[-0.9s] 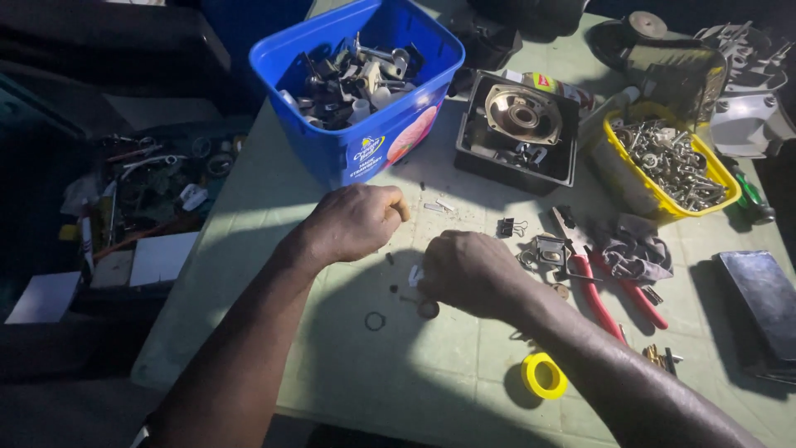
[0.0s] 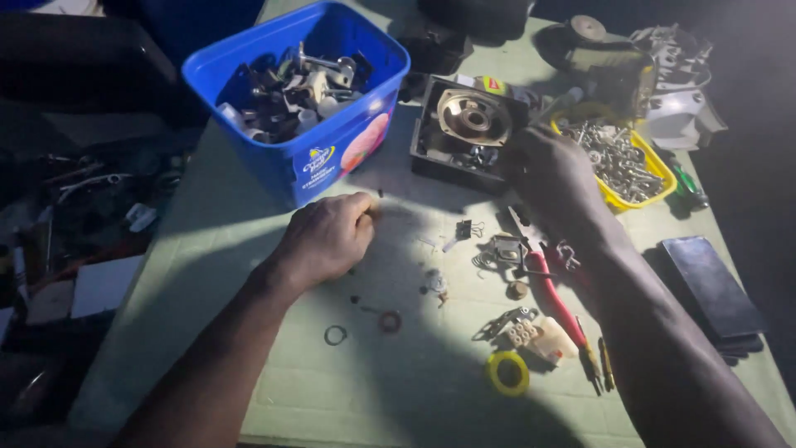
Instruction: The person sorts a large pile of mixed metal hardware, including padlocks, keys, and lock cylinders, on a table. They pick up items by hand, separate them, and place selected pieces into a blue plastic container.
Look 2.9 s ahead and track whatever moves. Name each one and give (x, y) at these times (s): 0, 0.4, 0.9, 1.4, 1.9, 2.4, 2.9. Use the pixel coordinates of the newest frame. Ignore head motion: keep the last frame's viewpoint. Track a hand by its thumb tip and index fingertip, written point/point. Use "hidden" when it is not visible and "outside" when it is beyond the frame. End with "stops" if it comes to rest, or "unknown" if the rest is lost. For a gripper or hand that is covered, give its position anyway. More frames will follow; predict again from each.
small silver metal pin: (399, 215) (399, 215) (407, 214) (429, 189) (454, 161) hidden hidden
left hand: (364, 220)/(375, 221) (384, 216)/(379, 225) (398, 205)/(389, 211) (412, 188)/(404, 185) (419, 163)/(450, 161) (404, 203)/(395, 208) (412, 198)/(403, 200)
right hand: (502, 170)/(509, 158) (450, 248)/(449, 241) (428, 254)/(445, 257) (431, 248)/(437, 251) (443, 252)/(445, 254) (442, 256)/(447, 251) (444, 244)/(452, 248)

